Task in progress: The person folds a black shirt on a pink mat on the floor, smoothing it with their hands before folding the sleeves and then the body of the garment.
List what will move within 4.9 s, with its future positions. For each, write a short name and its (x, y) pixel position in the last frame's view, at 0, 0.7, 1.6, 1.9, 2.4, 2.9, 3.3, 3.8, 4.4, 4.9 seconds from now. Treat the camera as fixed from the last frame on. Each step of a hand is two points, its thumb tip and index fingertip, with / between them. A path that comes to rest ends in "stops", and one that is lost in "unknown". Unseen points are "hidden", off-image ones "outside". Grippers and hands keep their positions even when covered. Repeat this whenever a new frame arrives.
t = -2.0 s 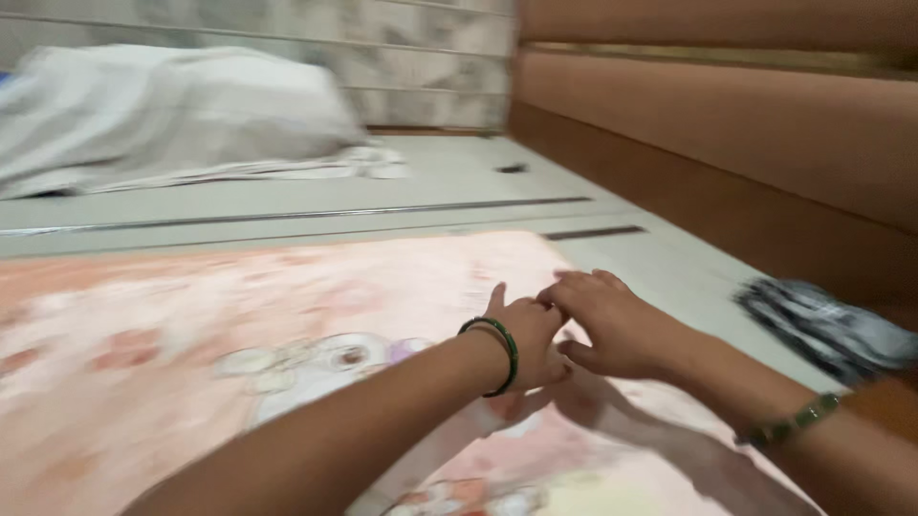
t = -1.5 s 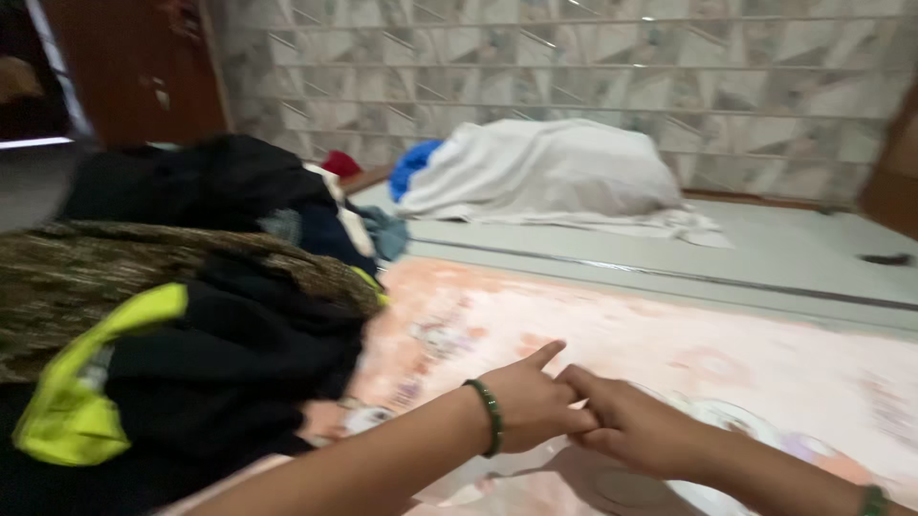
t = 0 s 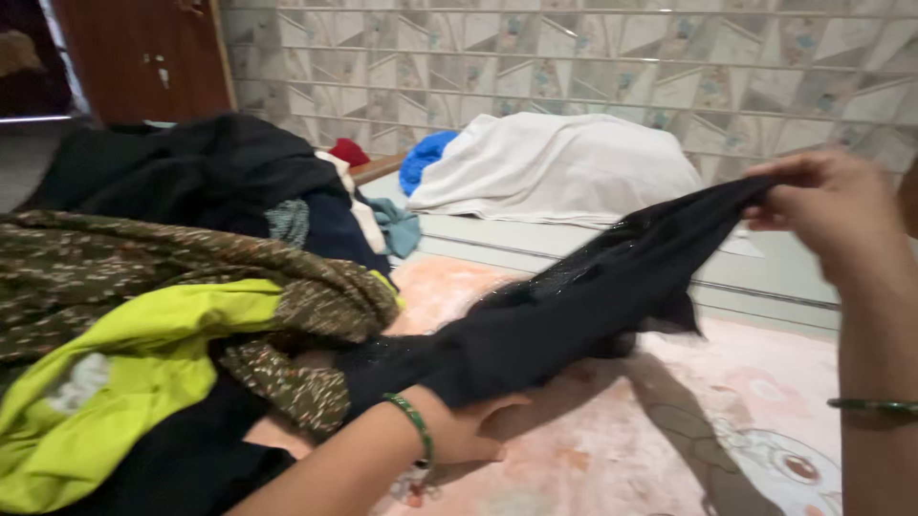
black shirt with sparkly sleeves: (559, 318) (640, 409) (674, 390) (671, 418) (767, 427) (784, 430) (732, 483) (730, 507) (738, 506) (716, 514)
left hand: (504, 460)/(532, 397) (471, 408)/(475, 356) (469, 355)/(471, 345) (497, 394)/(493, 373) (494, 423)/(504, 351) (481, 369)/(482, 368) (443, 342)/(455, 354) outside/(526, 468) (509, 484)/(524, 482) (538, 474)/(534, 451)
right hand: (775, 194)/(758, 178) (672, 287)/(677, 252) (651, 485)/(612, 410) (885, 455)/(816, 413) outside/(772, 468) outside/(848, 479) outside outside outside (747, 401)/(737, 392)

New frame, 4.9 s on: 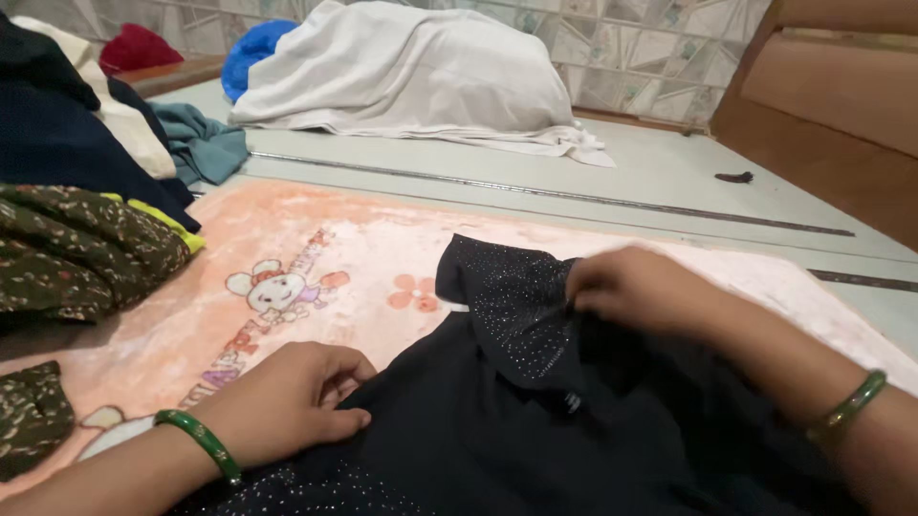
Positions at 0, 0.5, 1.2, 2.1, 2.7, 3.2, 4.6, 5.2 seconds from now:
black shirt with sparkly sleeves: (552, 423) (573, 398) (572, 415) (586, 435) (581, 442) (584, 446) (597, 428) (586, 416)
left hand: (370, 424)/(368, 397) (374, 435)/(372, 405) (353, 448)/(399, 425) (373, 473)/(414, 434) (395, 459)/(391, 420) (396, 453)/(388, 416) (381, 496)/(372, 453) (366, 390)/(356, 347)
right hand: (584, 304)/(576, 296) (702, 260)/(696, 253) (655, 350)/(641, 347) (601, 388)/(581, 370) (574, 365)/(571, 349) (586, 379)/(562, 363) (648, 288)/(608, 254) (643, 256)/(640, 248)

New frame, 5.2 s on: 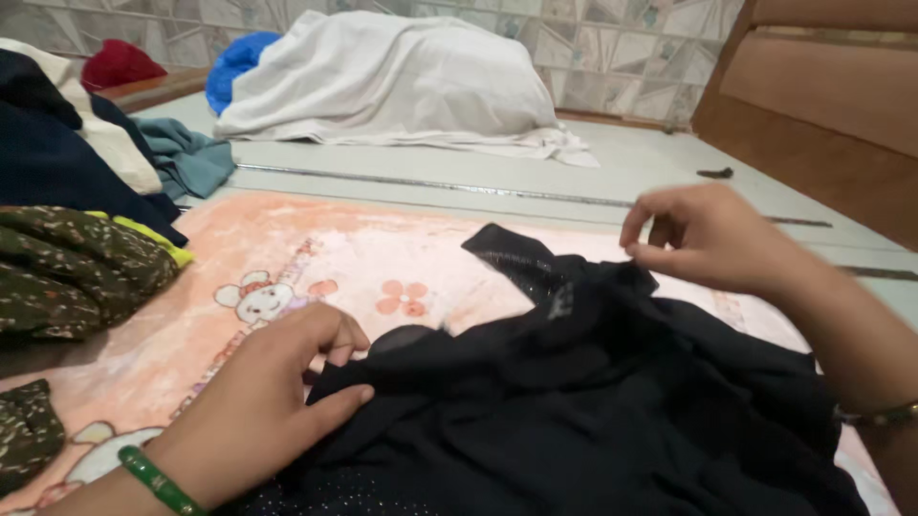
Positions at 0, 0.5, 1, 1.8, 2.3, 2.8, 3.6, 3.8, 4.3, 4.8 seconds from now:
black shirt with sparkly sleeves: (581, 416) (559, 421) (543, 400) (387, 336) (409, 324) (452, 338) (458, 362) (439, 380) (445, 340) (469, 318)
left hand: (362, 398)/(351, 355) (365, 408)/(340, 367) (357, 435)/(324, 424) (118, 334)/(129, 324) (292, 459)/(293, 375) (254, 429)/(286, 425) outside/(208, 461) outside/(190, 504) (322, 255)/(329, 228) (405, 224)/(393, 208)
right hand: (632, 256)/(629, 247) (618, 339)/(561, 298) (601, 267)/(584, 264) (322, 187)/(326, 173) (469, 410)/(450, 368) (641, 476)/(628, 439) outside/(662, 508) outside (654, 291)/(644, 278) (603, 289)/(592, 275)

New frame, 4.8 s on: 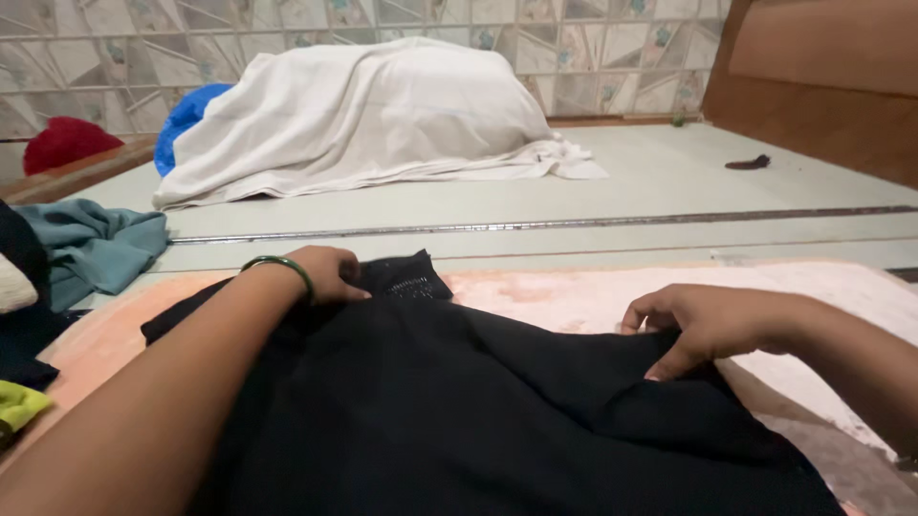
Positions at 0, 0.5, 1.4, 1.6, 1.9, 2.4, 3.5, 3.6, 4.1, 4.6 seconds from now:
left hand: (362, 299)/(349, 277) (241, 242)/(245, 254) (343, 303)/(326, 288) (333, 298)/(319, 280) stops
right hand: (646, 383)/(624, 353) (634, 313)/(649, 310) (611, 322)/(645, 332) (628, 258)/(632, 268) (628, 260)/(624, 246) (623, 285)/(626, 261) (657, 292)/(662, 295) (660, 275)/(668, 282) (609, 284)/(600, 273) (617, 305)/(631, 259)

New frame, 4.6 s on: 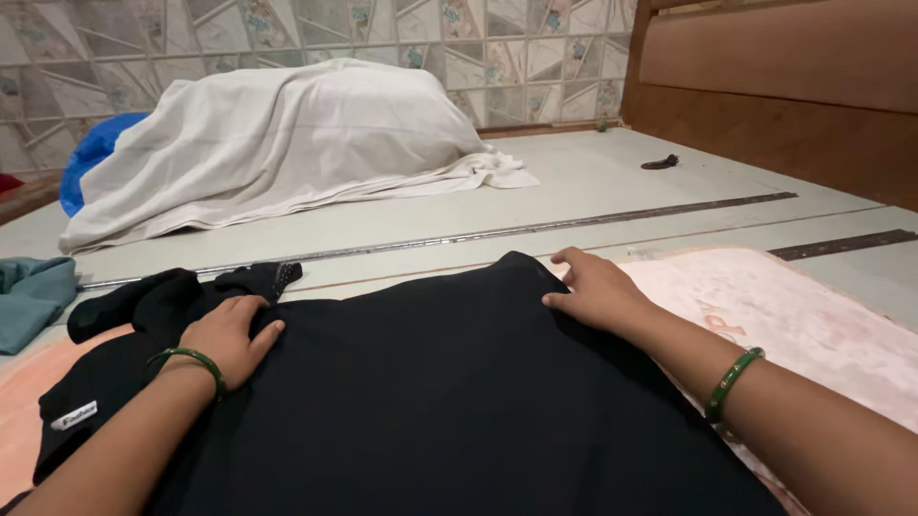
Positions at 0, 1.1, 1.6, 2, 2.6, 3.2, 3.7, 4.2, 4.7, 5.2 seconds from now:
black shirt with sparkly sleeves: (402, 423) (419, 443) outside outside outside outside outside outside outside outside
left hand: (278, 324)/(262, 304) (307, 338)/(289, 301) outside outside outside outside outside outside outside unknown
right hand: (548, 303)/(559, 260) (587, 337)/(588, 290) (761, 502)/(741, 428) outside/(730, 435) outside/(771, 478) (745, 462)/(731, 454) (795, 468)/(732, 413) outside/(816, 442) outside outside

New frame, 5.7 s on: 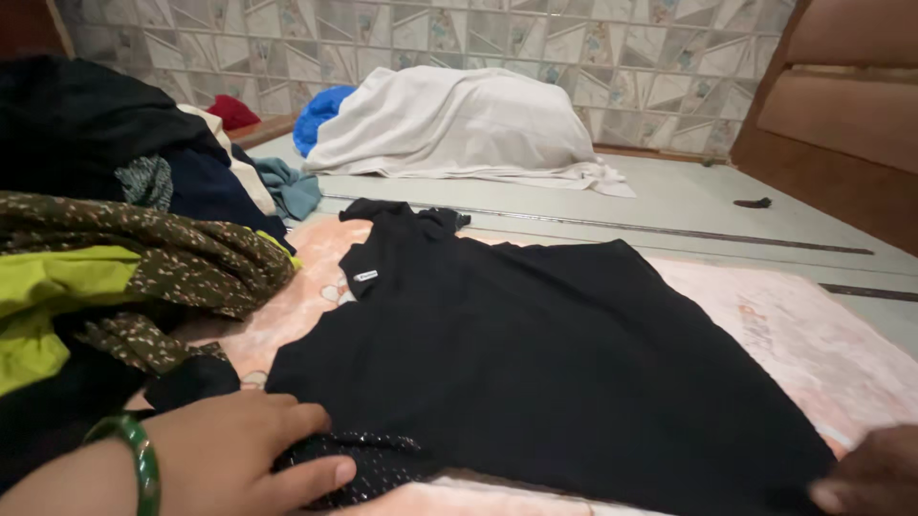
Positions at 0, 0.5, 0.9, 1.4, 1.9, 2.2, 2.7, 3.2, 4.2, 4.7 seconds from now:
black shirt with sparkly sleeves: (516, 365) (504, 348) (521, 354) (525, 351) (529, 349) (497, 340) (489, 335) (488, 332) (485, 339) (479, 337)
left hand: (336, 471)/(313, 448) (306, 424)/(317, 420) (316, 352)/(298, 326) (320, 351)/(314, 354) (297, 368)/(275, 356) (351, 259)/(343, 264) (365, 257)/(348, 261) (350, 241)/(344, 236) (401, 274)/(386, 246) (398, 271)/(383, 244)
right hand: (787, 486)/(810, 496) (396, 428)/(373, 360) (369, 444)/(365, 437) (369, 450)/(367, 437) (400, 410)/(378, 381) (487, 309)/(480, 277) (598, 288)/(599, 262) (593, 290)/(596, 265) (614, 259)/(637, 266) (621, 261)/(635, 257)

